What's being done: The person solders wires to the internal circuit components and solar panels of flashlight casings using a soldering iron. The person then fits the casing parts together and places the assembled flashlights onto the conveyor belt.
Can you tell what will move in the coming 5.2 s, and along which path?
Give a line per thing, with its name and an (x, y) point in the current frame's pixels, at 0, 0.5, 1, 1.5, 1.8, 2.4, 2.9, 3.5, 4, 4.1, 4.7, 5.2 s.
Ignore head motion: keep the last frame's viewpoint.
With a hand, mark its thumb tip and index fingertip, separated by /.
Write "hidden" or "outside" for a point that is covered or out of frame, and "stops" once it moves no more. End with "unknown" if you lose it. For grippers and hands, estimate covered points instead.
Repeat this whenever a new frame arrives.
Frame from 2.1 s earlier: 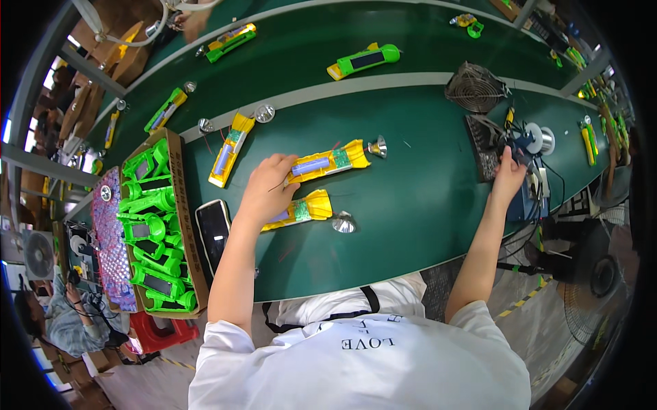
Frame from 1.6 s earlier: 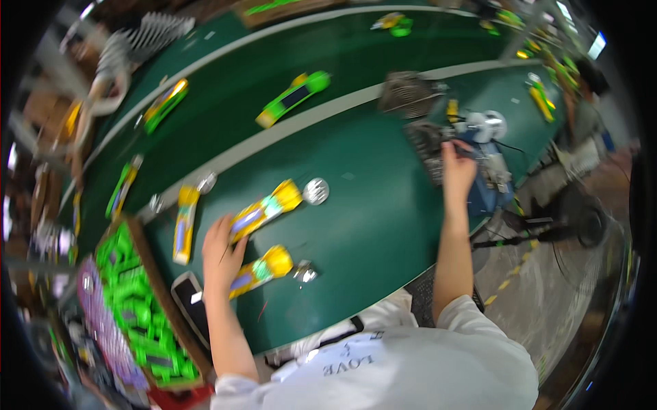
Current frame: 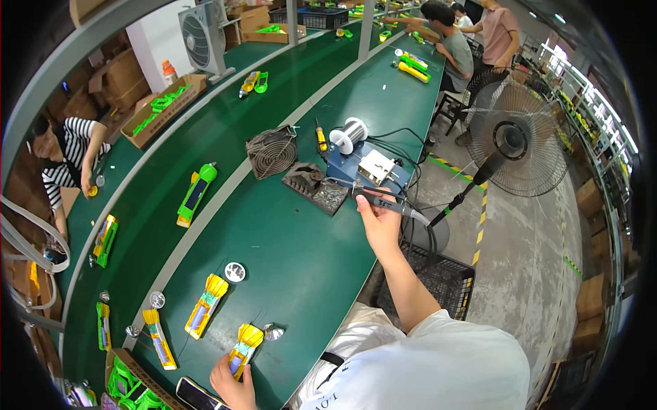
yellow flashlight casing with battery and reflector: (240, 355) (258, 347) (271, 345) (267, 348) (271, 346) (266, 352) (266, 352) (266, 352) (266, 352) (266, 352) (286, 349) (287, 349)
soldering iron with solder feed tube: (376, 198) (372, 206) (349, 230) (328, 268) (322, 277) (318, 270) (313, 264) (318, 263) (333, 257) (336, 256) (325, 257) (338, 250)
green flashlight cover with solar panel: hidden hidden hidden hidden hidden hidden outside (198, 385) (245, 330) (249, 334) (269, 334) (266, 334)
left hand: (246, 368)/(226, 358) (262, 362)/(243, 354) (277, 362)/(255, 351) (275, 363)/(263, 357) (274, 361)/(265, 356) (216, 392)/(209, 388) outside (186, 384)/(180, 381) (241, 325)/(237, 319) (239, 341)/(231, 330) (286, 359)/(269, 348) (299, 313)/(294, 308)
right hand: (359, 198)/(366, 192) (353, 206)/(359, 200) (351, 226)/(354, 217) (343, 254)/(339, 247) (337, 262)/(336, 255) (335, 256)/(334, 248) (330, 249)/(325, 242) (334, 248)/(331, 240) unknown

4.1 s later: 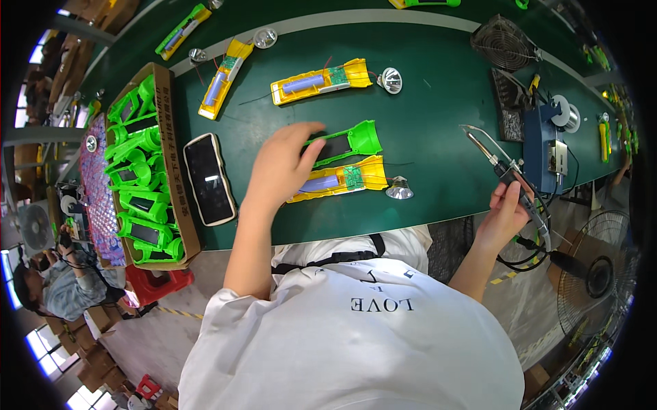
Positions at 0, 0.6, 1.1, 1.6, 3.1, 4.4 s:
yellow flashlight casing with battery and reflector: (337, 180) (357, 197) (355, 197) (352, 201) (330, 211) (330, 211)
soldering iron with solder feed tube: (508, 178) (506, 169) (515, 178) (488, 175) (404, 166) (397, 165)
green flashlight cover with solar panel: (333, 148) (353, 166) stops
left hand: (321, 145)/(323, 128) (345, 206)/(344, 180) (404, 178)/(407, 169) (344, 202)/(341, 198) (314, 188)/(312, 187) (312, 185)/(311, 184)
right hand: (514, 180)/(514, 172) (512, 171)/(511, 163) (521, 180)/(520, 172) (502, 180)/(495, 165) (384, 168)/(389, 161) (378, 166)/(382, 161)

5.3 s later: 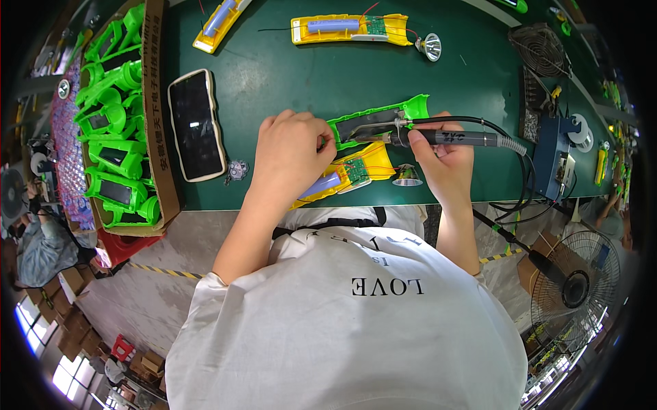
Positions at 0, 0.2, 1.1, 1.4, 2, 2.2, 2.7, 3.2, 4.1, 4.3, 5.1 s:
soldering iron with solder feed tube: (429, 136) (429, 137) (427, 137) (427, 138) (426, 137) (429, 137) (448, 135) (470, 124) (439, 116) (450, 115) (473, 137)
green flashlight cover with solar panel: (371, 124) (371, 124) (371, 124) (371, 124) (371, 124) (371, 124) (371, 124) (371, 124) (371, 124) (371, 124) (349, 131)
right hand: (409, 134)/(414, 131) (409, 134)/(414, 131) (409, 137)/(412, 131) (407, 137)/(412, 133) (407, 134)/(412, 128) (410, 136)/(414, 130) (430, 130)/(435, 125) (472, 117)/(470, 115) (446, 112)/(441, 109) (457, 112)/(452, 110) (462, 129)/(469, 125)

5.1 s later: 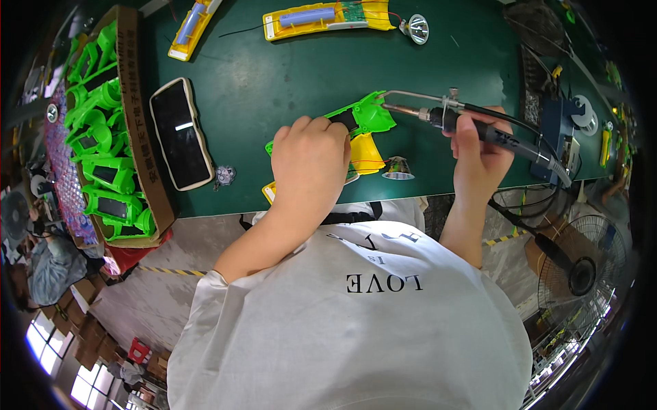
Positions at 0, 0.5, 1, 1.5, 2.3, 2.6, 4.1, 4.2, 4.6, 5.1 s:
soldering iron with solder feed tube: (467, 126) (439, 132) (432, 128) (431, 127) (430, 128) (433, 128) (431, 128) (431, 129) (455, 128) (463, 125)
right hand: (455, 118)/(462, 113) (416, 128)/(421, 121) (409, 124)/(414, 122) (409, 124)/(414, 122) (409, 125)/(414, 122) (410, 124)/(416, 123) (410, 124)/(414, 123) (410, 124)/(414, 123) (431, 119)/(439, 116) (442, 119)/(449, 115)

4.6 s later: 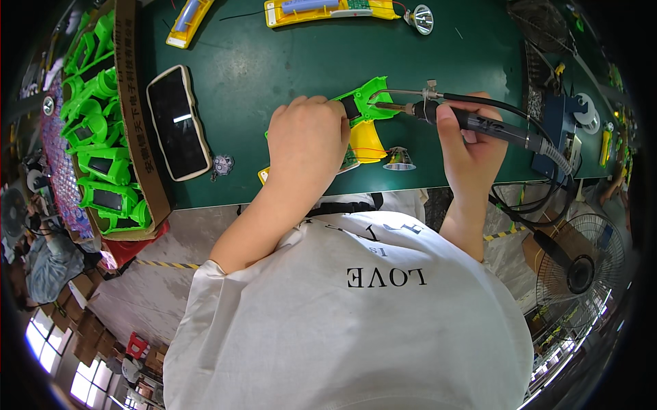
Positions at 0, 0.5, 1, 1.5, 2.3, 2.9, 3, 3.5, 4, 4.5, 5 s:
yellow flashlight casing with battery and reflector: (332, 8) (332, 8) (332, 8) (332, 8) (332, 8) (332, 8) (332, 8) (332, 8) (333, 8) (336, 6) (349, 118)
yellow flashlight casing with battery and reflector: (326, 158) (326, 158) (326, 158) (326, 158) (332, 159) outside outside outside outside stops
soldering iron with solder feed tube: (460, 119) (468, 116) (492, 120) (508, 136) (510, 168) (504, 157) (497, 155) (493, 140) (500, 136) (518, 164) (520, 171)
green flashlight cover with solar panel: (333, 113) (333, 113) (334, 117) (335, 122) (337, 159) outside outside outside outside stops
right hand: (436, 109)/(444, 106) (447, 109)/(453, 105) (488, 112)/(494, 109) (508, 128)/(513, 125) (504, 158)/(511, 156) (503, 150)/(504, 151) (494, 147)/(495, 147) (497, 138)/(496, 138) (503, 133)/(499, 131) (525, 166)/(522, 160) (534, 177)/(530, 169)

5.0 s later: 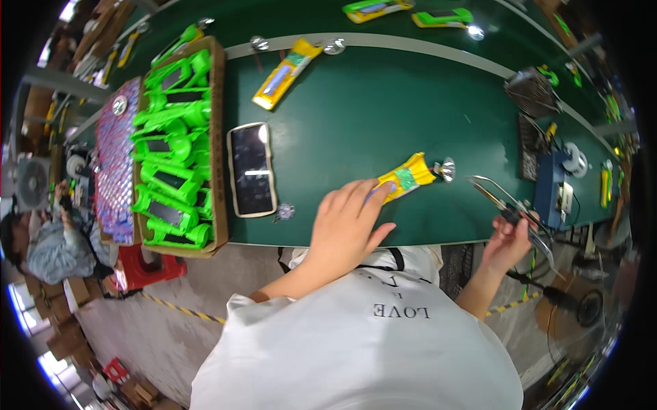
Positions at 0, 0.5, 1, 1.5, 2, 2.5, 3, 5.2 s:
soldering iron with solder feed tube: (515, 219) (518, 206) (523, 204) (531, 220) (509, 201) (485, 205) (473, 205) (466, 200)
green flashlight cover with solar panel: (170, 181) (170, 179) (144, 180) (332, 157) (360, 161) stops
left hand: (381, 219)/(377, 184) (191, 198)/(179, 179) (123, 222)/(116, 220) (294, 163)/(287, 160) (391, 186)/(390, 174) (391, 177)/(392, 170) (392, 176)/(393, 172) unknown
right hand: (526, 222)/(523, 217) (531, 209)/(523, 204) (535, 209)/(530, 201) (542, 223)/(537, 214) (517, 199)/(515, 194) (484, 202)/(490, 198) (461, 201)/(469, 196) (458, 196)/(462, 192)

